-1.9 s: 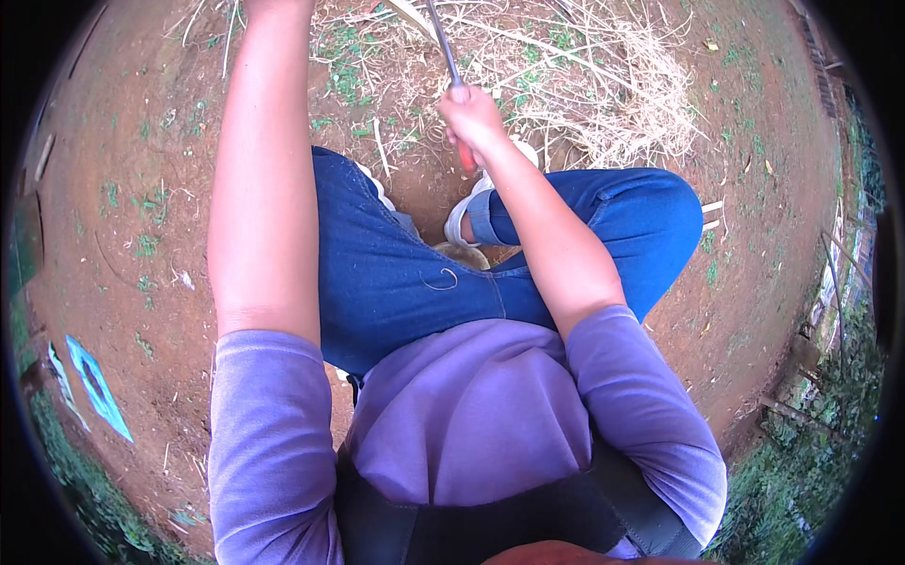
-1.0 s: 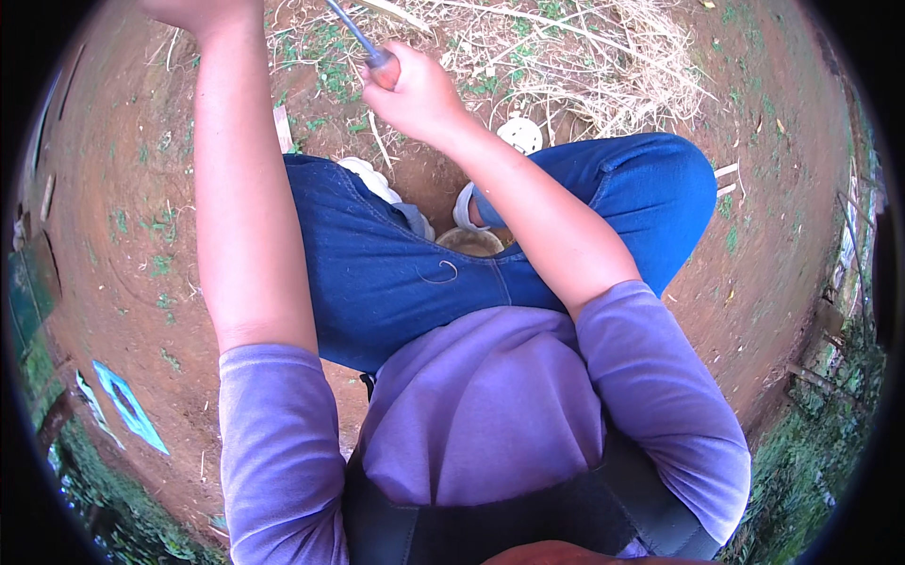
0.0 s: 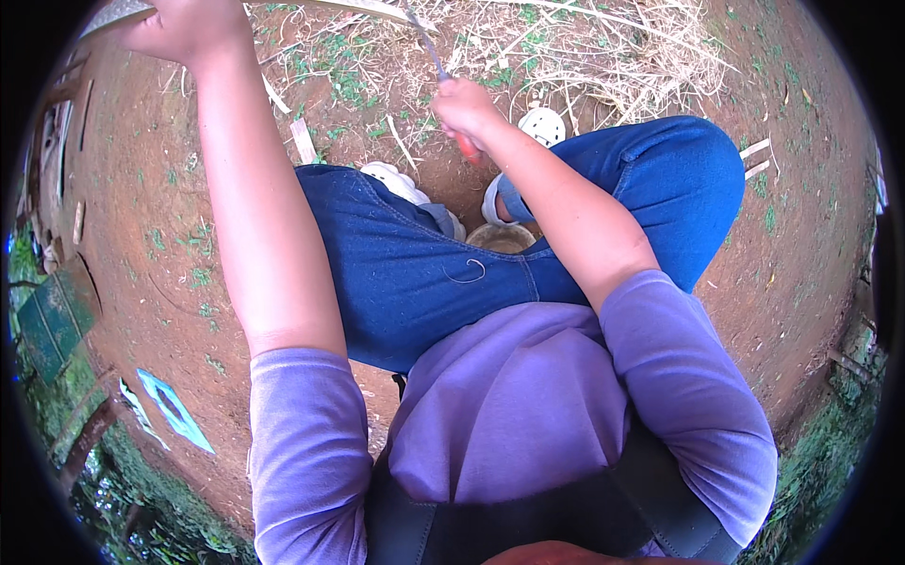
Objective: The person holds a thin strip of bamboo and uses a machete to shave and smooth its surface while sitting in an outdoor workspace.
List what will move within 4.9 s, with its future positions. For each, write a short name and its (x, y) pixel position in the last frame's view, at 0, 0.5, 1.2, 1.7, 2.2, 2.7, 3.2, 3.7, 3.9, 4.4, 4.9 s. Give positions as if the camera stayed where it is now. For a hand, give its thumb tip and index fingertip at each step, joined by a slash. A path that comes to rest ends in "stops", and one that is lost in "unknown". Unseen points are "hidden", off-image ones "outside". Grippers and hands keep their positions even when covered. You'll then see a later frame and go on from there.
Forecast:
long flat bamboo strip: (332, 3) (236, 10) (204, 26) (136, 48) (209, 205) (264, 174) (285, 164) (292, 154) (292, 154) (285, 154) (265, 151)
machete with orange handle: (438, 66) (424, 58) (348, 70) (387, 53) (418, 91) (400, 102) (363, 143) (389, 102) (379, 134) (399, 83) (370, 92)
right hand: (433, 105)/(434, 107) (420, 103)/(424, 101) (367, 118)/(378, 111) (408, 101)/(415, 68) (452, 131)/(447, 128) (433, 119)/(463, 142) (409, 165)/(464, 185) (428, 126)/(471, 155) (432, 121)/(476, 155) (432, 94)/(474, 126) (410, 89)/(457, 127)

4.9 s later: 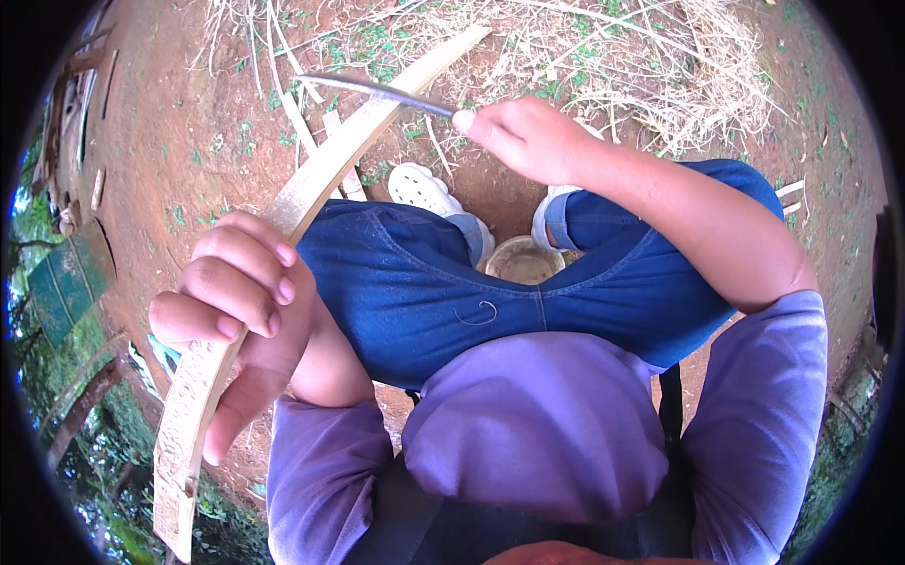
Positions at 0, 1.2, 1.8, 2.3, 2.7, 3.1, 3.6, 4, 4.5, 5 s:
long flat bamboo strip: (304, 191) (294, 196) (267, 226) (254, 217) (271, 221) (278, 227) stops
machete with orange handle: (417, 103) (392, 116) (368, 164) (387, 117) (384, 127) (439, 73) (411, 90) (478, 57) (481, 52) (423, 79)
left hand: (229, 472)/(223, 336) (218, 456)/(175, 311) (193, 349)/(139, 297) (173, 321)/(116, 277) (181, 334)/(116, 291) (200, 352)/(127, 306) (209, 343)/(150, 290) (216, 345)/(175, 299) (237, 366)/(183, 316) (234, 361)/(198, 330)
right hand: (462, 110)/(504, 149) (442, 137)/(490, 171) (434, 173)/(495, 197) (436, 147)/(486, 174) (440, 134)/(484, 161) (460, 93)/(509, 137) (464, 90)/(503, 126) (491, 74)/(534, 117) (502, 66)/(538, 113) (454, 98)/(508, 158)

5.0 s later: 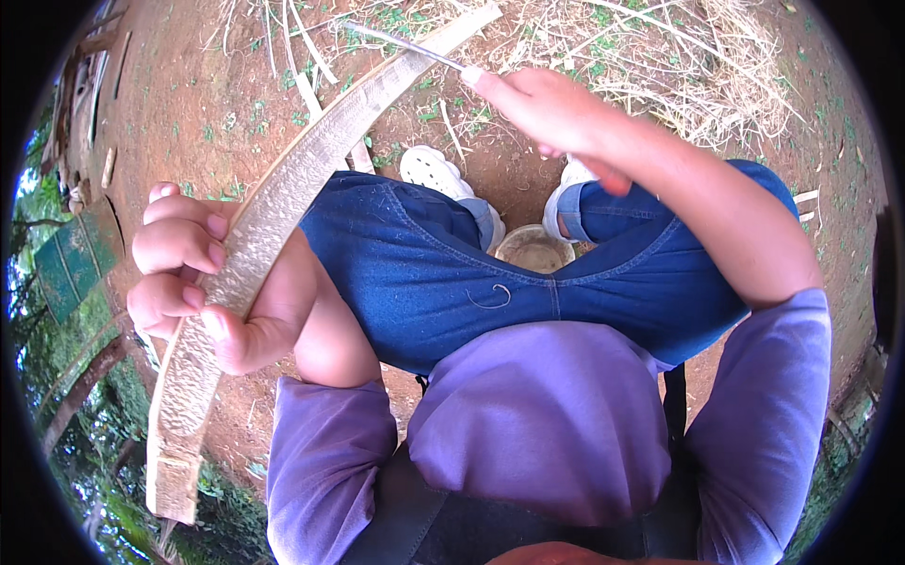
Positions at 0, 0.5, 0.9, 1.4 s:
long flat bamboo strip: (283, 198) (292, 185) (301, 195) (300, 193)
machete with orange handle: (436, 56) (463, 48) (469, 37) (500, 33)
right hand: (467, 75)/(520, 139) (475, 77)/(518, 117) (490, 55)/(530, 101) (508, 50)/(536, 92)

